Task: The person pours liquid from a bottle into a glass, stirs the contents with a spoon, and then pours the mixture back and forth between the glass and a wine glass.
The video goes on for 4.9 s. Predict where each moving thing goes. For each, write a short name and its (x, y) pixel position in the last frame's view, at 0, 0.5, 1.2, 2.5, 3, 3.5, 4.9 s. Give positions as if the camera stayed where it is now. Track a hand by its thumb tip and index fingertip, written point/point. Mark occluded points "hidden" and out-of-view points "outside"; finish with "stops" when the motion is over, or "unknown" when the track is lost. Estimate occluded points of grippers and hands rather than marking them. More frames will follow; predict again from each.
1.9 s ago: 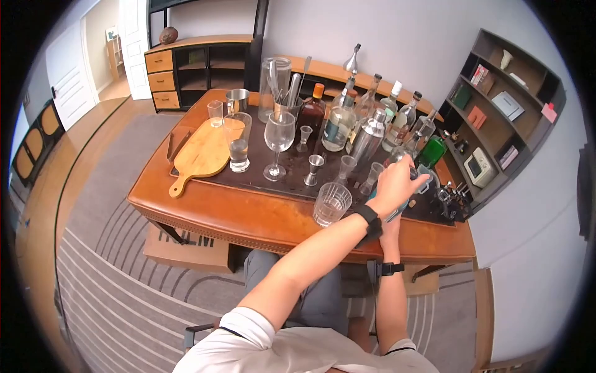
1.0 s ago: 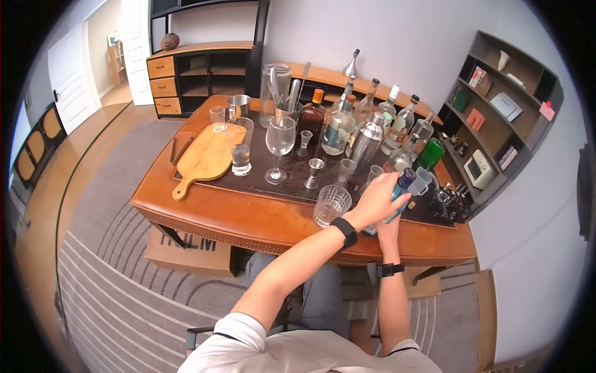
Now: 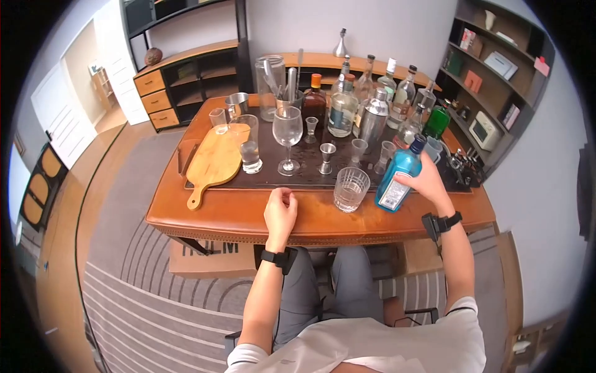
blue gin bottle: (399, 177) (382, 104) (334, 121) stops
metal bar spoon with fork end: hidden hidden hidden hidden hidden (279, 93) (333, 39)
left hand: (293, 195)/(290, 193) (290, 195)/(287, 192) (287, 194)/(284, 192) (274, 169)/(272, 171) (261, 92)/(255, 83) (270, 84)/(272, 76) (306, 32)/(309, 23)
right hand: (398, 177)/(407, 149) (376, 95)/(390, 75) (328, 111)/(337, 97) (396, 194)/(394, 197) (398, 201)/(397, 206) stops

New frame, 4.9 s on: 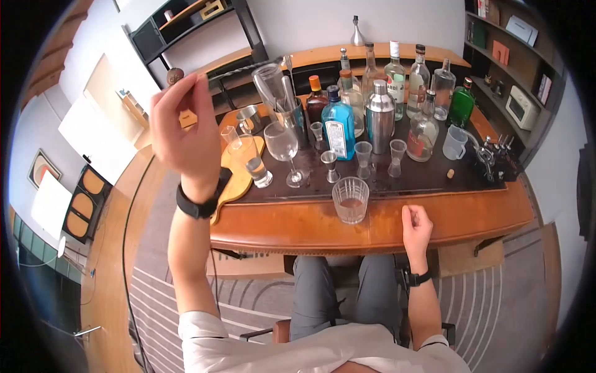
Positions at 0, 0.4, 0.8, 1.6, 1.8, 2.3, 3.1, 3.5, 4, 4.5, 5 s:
metal bar spoon with fork end: (233, 72) (324, 206) (368, 217) (359, 157) (345, 165) (369, 143) (366, 152) (364, 152) stops
left hand: (202, 80)/(193, 76) (323, 215)/(309, 224) (365, 242)/(351, 245) (300, 193)/(303, 198) (315, 177)/(319, 174) (338, 217)/(361, 169) (335, 211)/(358, 187) stops
right hand: (405, 209)/(406, 211) (352, 211)/(369, 183) (364, 194)/(366, 188) (361, 144)/(362, 152) (341, 161)/(347, 165) (360, 151)/(364, 147) (358, 157)/(361, 156) (356, 158)/(356, 158) (351, 162)/(351, 163) (356, 151)/(349, 160) (357, 149)/(351, 159)

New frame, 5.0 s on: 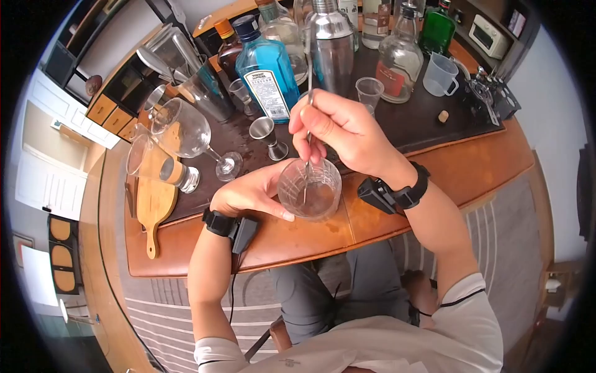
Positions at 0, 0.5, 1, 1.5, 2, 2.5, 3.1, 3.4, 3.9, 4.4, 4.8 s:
metal bar spoon with fork end: (309, 116) (307, 113) (298, 120) (291, 131) (302, 129) (286, 136) (291, 133) (286, 130) (302, 123) stops
left hand: (294, 224)/(315, 167) (293, 225)/(318, 167) (293, 225)/(320, 170) (295, 225)/(314, 171) (293, 224)/(317, 171) (293, 225)/(313, 177) (293, 226)/(311, 178) (293, 224)/(314, 167) stops
right hand: (303, 113)/(296, 135) (297, 133)/(282, 111) (296, 144)/(271, 122) (297, 154)/(277, 132) (292, 162)/(299, 142) (287, 165)/(278, 155) (288, 160)/(287, 151) (289, 158)/(294, 142) (286, 148)/(298, 135) (288, 145)/(292, 138) (288, 142)/(289, 143)

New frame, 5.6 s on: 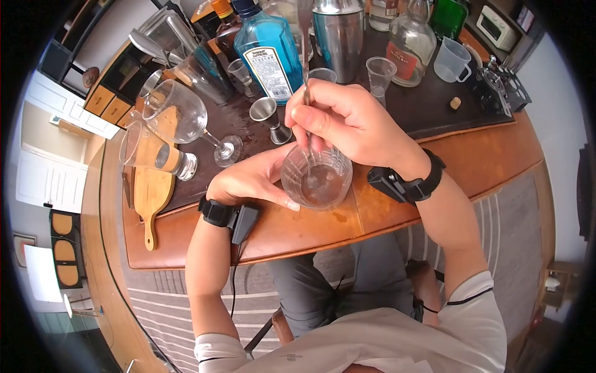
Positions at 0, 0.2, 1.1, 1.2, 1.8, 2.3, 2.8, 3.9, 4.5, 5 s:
right hand: (297, 114)/(296, 125) (296, 115)/(296, 126) (298, 115)/(298, 126) (298, 115)/(297, 126) (297, 115)/(293, 125) (300, 114)/(292, 127) (294, 123)/(288, 138) (296, 116)/(292, 126) (289, 120)/(288, 130) (293, 122)/(291, 131)

